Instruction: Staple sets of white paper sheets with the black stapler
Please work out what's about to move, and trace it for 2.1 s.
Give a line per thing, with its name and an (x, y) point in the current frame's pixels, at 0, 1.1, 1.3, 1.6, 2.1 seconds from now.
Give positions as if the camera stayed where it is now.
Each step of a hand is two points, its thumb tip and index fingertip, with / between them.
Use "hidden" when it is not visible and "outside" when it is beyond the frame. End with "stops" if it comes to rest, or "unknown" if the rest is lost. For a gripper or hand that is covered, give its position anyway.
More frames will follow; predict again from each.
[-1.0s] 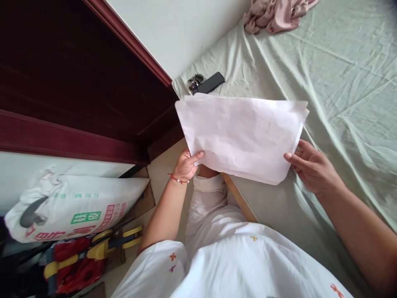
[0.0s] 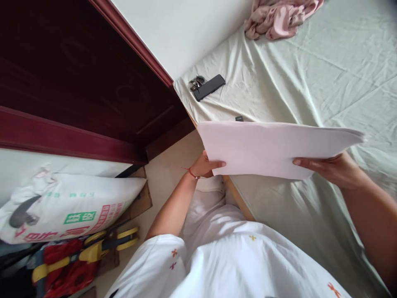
stack of white paper sheets: (270, 149) (278, 140) (283, 147) (287, 155) (307, 183)
left hand: (225, 165)/(222, 151) (225, 153)/(226, 158) (227, 151)/(221, 165) (241, 157)/(231, 174) (259, 166)/(242, 176)

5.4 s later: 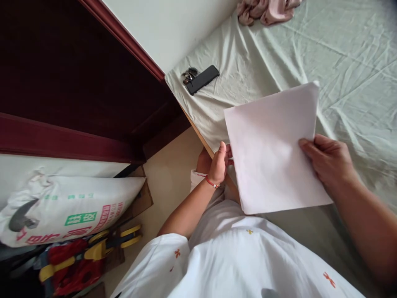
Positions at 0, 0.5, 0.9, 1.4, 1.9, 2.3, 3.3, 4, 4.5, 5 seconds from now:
left hand: (224, 143)/(235, 156) (239, 151)/(232, 161) (232, 149)/(227, 162) (231, 149)/(226, 162) (231, 149)/(225, 161) (228, 149)/(229, 157) (236, 150)/(231, 159) (235, 150)/(233, 156) (235, 150)/(233, 154) (238, 151)/(233, 155)

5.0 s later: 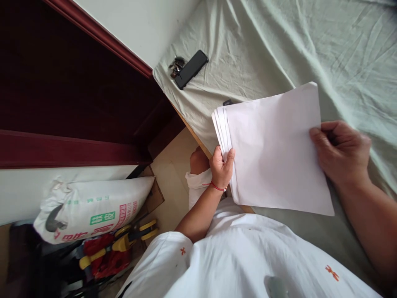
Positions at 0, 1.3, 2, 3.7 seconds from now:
stack of white paper sheets: (273, 151) (272, 154) (267, 158) (254, 138)
left hand: (234, 149)/(230, 153) (236, 149)/(232, 153) (234, 148)/(230, 148) (218, 146)/(222, 146)
right hand: (311, 133)/(310, 133) (308, 134)/(315, 118) (302, 186)/(294, 182) (286, 190)/(291, 197)

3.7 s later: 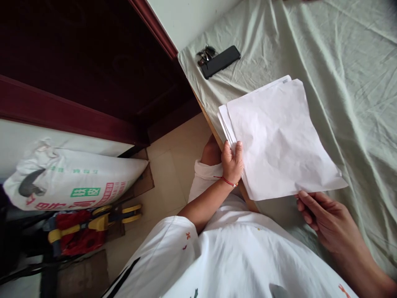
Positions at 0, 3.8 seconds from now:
stack of white paper sheets: (276, 141) (306, 120)
left hand: (239, 141)/(240, 142) (240, 139)/(243, 134)
right hand: (298, 193)/(297, 201) (324, 140)/(330, 126)

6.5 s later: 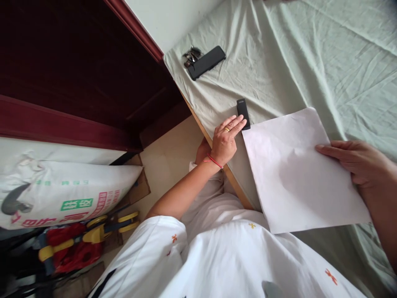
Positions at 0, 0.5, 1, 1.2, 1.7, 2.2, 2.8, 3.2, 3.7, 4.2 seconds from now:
stack of white paper sheets: hidden (306, 174) (286, 152) (280, 146) (282, 146) (279, 147) (281, 148) (281, 149) (280, 147) (282, 145)
left hand: (232, 133)/(248, 122) (234, 133)/(248, 121) (224, 130)/(242, 140) (240, 137)/(239, 146) (234, 137)/(233, 144) stops

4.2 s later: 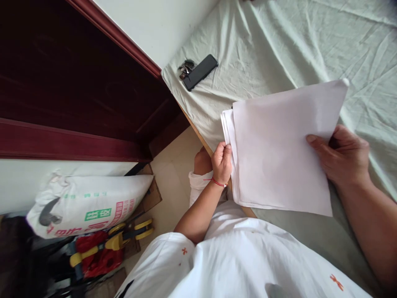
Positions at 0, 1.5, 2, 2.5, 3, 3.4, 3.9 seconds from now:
stack of white paper sheets: (283, 149) (283, 150) (281, 152) (279, 156) (280, 154) (279, 150) (276, 153)

